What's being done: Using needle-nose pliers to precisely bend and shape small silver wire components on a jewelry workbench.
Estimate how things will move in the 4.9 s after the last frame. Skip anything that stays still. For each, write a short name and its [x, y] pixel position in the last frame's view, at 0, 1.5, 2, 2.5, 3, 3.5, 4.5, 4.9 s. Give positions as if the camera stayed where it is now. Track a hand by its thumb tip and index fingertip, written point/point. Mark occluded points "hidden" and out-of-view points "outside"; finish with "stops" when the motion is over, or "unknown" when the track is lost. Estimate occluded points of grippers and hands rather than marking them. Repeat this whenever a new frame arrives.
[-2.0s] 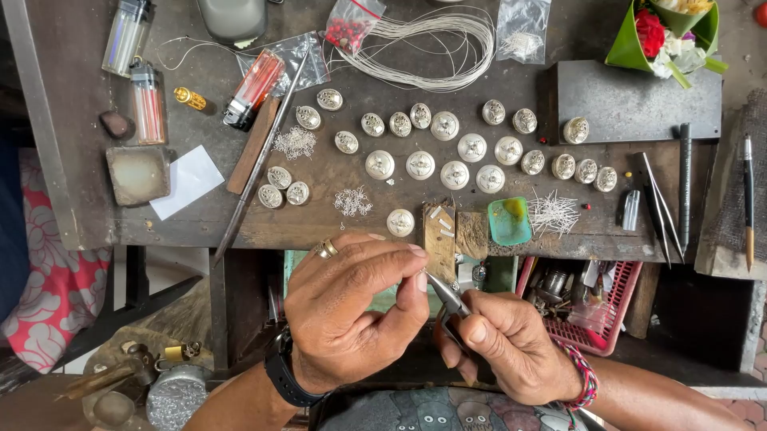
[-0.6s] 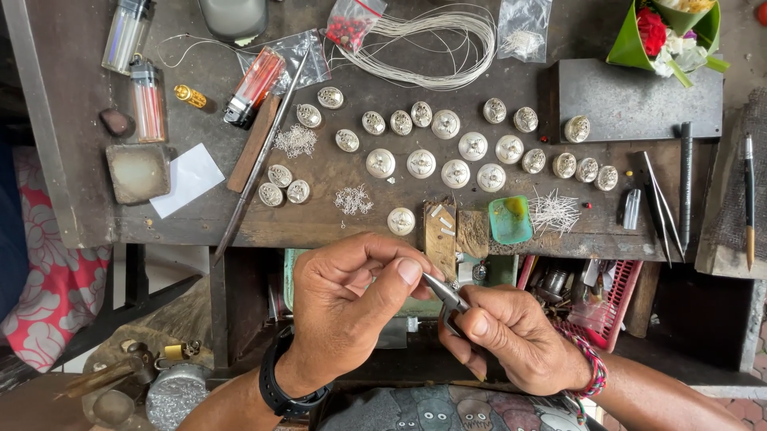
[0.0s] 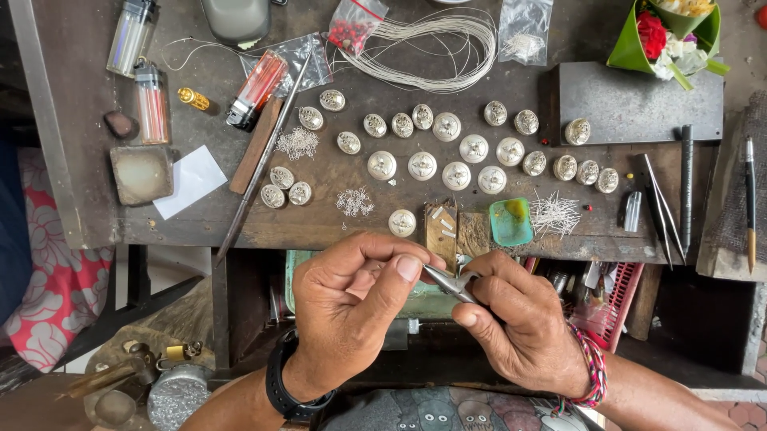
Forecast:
steel needle-nose pliers: [458, 290] [460, 296] [448, 347] [442, 345] [508, 315] [636, 225] [568, 207] [642, 185]
small silver wire piece: [423, 265] [401, 263] hidden hidden hidden hidden hidden hidden
left hand: [412, 259]/[425, 262] [389, 258]/[400, 248] [327, 237]/[328, 244] [314, 222]/[320, 224] [430, 259]/[430, 254] [507, 296]/[506, 289] [502, 288]/[499, 280] [504, 286]/[500, 284]
right hand: [465, 311]/[471, 305] [471, 327]/[477, 316] [454, 377]/[469, 350] [449, 371]/[465, 346] [526, 343]/[525, 317] [608, 225]/[637, 226] [577, 218]/[602, 225] [590, 216]/[654, 227]

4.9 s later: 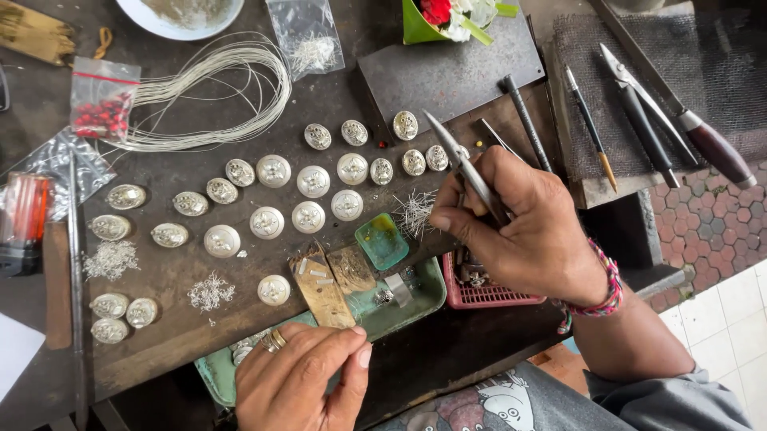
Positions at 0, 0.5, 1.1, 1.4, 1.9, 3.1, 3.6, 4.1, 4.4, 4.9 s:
steel needle-nose pliers: [465, 169] [465, 185] [475, 176] [477, 171] [426, 320] [327, 398] [329, 402] [332, 396] [331, 401] [328, 395]
small silver wire piece: hidden hidden hidden hidden [359, 354] [267, 394] [269, 397] [273, 398] [271, 411] [269, 419]
left hand: [364, 339]/[363, 334] [355, 364]/[351, 354] [358, 365]/[354, 353] [354, 372]/[350, 359] [347, 391]/[352, 347] [233, 415]/[242, 405] [234, 421]/[250, 409] [239, 428]/[252, 409] outside outside
right hand: [436, 214]/[488, 212] [435, 230]/[484, 227] [441, 223]/[497, 222] [433, 225]/[502, 221] [387, 354]/[405, 296] [340, 416]/[379, 413] [340, 417]/[376, 420] [344, 411]/[376, 420] outside/[366, 408] outside/[362, 395]

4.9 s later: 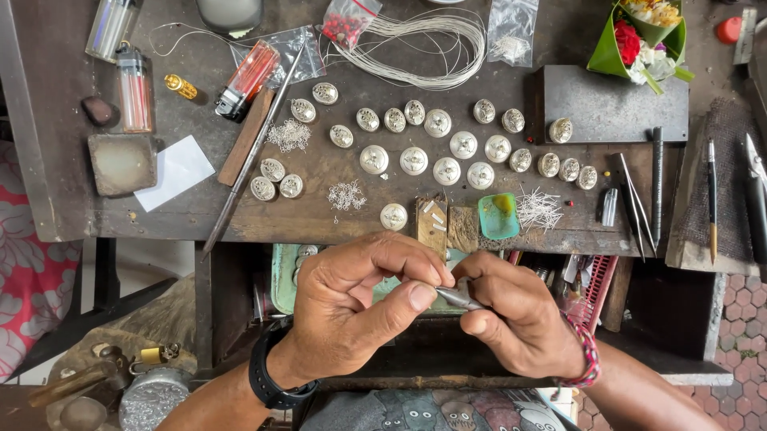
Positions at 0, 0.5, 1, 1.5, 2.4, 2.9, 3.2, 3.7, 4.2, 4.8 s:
steel needle-nose pliers: [466, 300] [477, 301] [480, 302] [481, 306] [474, 299] [477, 296] [469, 286] [465, 285] [479, 294] [493, 295]
small silver wire piece: [436, 289] [441, 286] [442, 285] [446, 292] [439, 280] [442, 277] [438, 270] [436, 268] [439, 277] [447, 282]
left hand: [430, 290]/[433, 286] [433, 285]/[441, 281] [434, 284]/[442, 281] [441, 293]/[444, 285] [430, 284]/[434, 276] [438, 279]/[446, 269] [435, 275]/[446, 261] [437, 274]/[443, 262] [435, 277]/[445, 272] [444, 279]/[466, 275]
right hand: [472, 322]/[483, 317] [498, 318]/[471, 343] [503, 317]/[469, 346] [501, 321]/[508, 341] [485, 318]/[481, 337] [487, 316]/[494, 321] [471, 307]/[485, 295] [459, 301]/[481, 289] [499, 317]/[468, 313] [521, 313]/[531, 317]

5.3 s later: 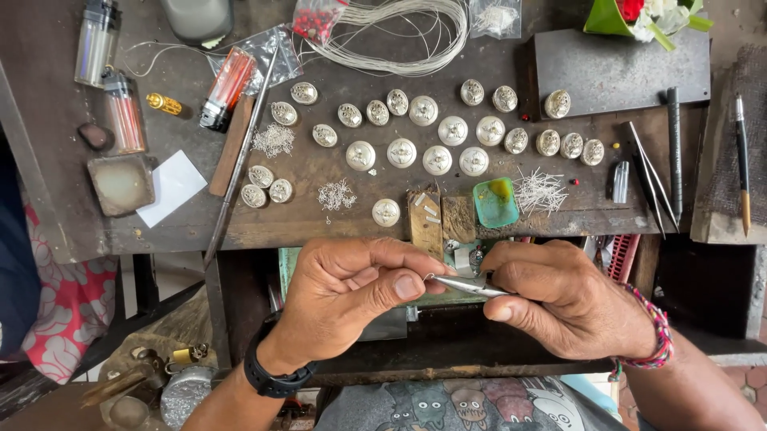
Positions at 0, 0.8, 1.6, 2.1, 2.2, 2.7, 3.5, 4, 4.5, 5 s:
steel needle-nose pliers: [479, 289] [460, 292] [459, 291] [457, 291] [458, 290] [445, 283] [442, 290] [449, 292] stops
small silver wire piece: [429, 277] [417, 271] [418, 269] [416, 268] [416, 267] [404, 266] stops
left hand: [419, 285]/[437, 268] [411, 279]/[419, 263] [413, 276]/[421, 263] [412, 276]/[419, 262] [413, 276]/[421, 263] [395, 260]/[402, 266] [392, 258]/[406, 267] [395, 261]/[410, 266] [394, 258]/[404, 254] [390, 257]/[397, 262]
right hand: [493, 310]/[507, 307] [464, 314]/[477, 307] [462, 314]/[481, 313] [462, 314]/[478, 311] [462, 312]/[476, 309] [452, 308]/[461, 301] [457, 308]/[456, 337] [465, 307]/[466, 346] [478, 300]/[495, 336] [474, 303]/[495, 337]

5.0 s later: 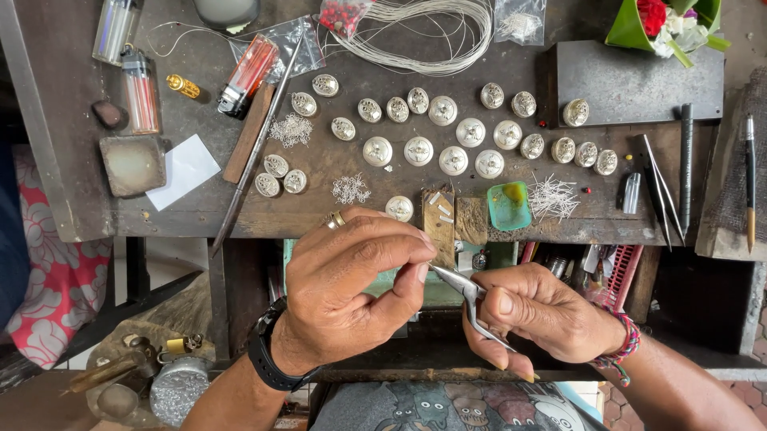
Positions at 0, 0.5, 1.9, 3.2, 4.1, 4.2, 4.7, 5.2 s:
steel needle-nose pliers: [470, 291] [466, 292] [452, 295] [454, 276] [460, 272] [462, 273] [461, 274] [472, 285]
small silver wire piece: [429, 265] [430, 264] [418, 268] [420, 253] [428, 248] [427, 247] [425, 248] [434, 256]
left hand: [416, 248]/[425, 254] [419, 254]/[424, 252] [408, 255]/[420, 264] [404, 241]/[420, 249] [421, 249]/[425, 249] [419, 248]/[426, 249] [417, 247]/[427, 249] [432, 260]/[436, 246]
right hand: [493, 300]/[509, 336] [486, 307]/[492, 344] [465, 314]/[449, 342] [456, 299]/[469, 302] [468, 295]/[481, 302] [468, 297]/[476, 295] [468, 297]/[475, 298] [480, 304]/[493, 315]

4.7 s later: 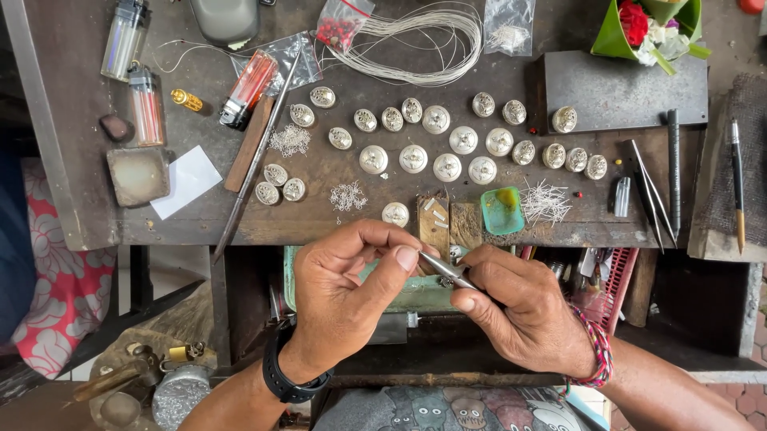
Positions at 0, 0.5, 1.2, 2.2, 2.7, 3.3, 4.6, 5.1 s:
steel needle-nose pliers: [455, 277] [466, 287] [457, 278] [465, 301] [733, 181] [643, 244] [605, 239] [610, 241]
left hand: [410, 250]/[421, 252] [426, 263]/[429, 249] [416, 257]/[413, 234] [330, 201]/[333, 179] [438, 248]/[430, 242] [475, 259]/[473, 252] [438, 275]/[437, 260] [437, 273]/[436, 259]
right hand: [462, 299]/[470, 300] [474, 306]/[488, 317] [460, 298]/[473, 298] [466, 318]/[485, 304] [662, 207]/[722, 239] [655, 275]/[680, 290] [620, 260]/[666, 278] [623, 261]/[672, 278]

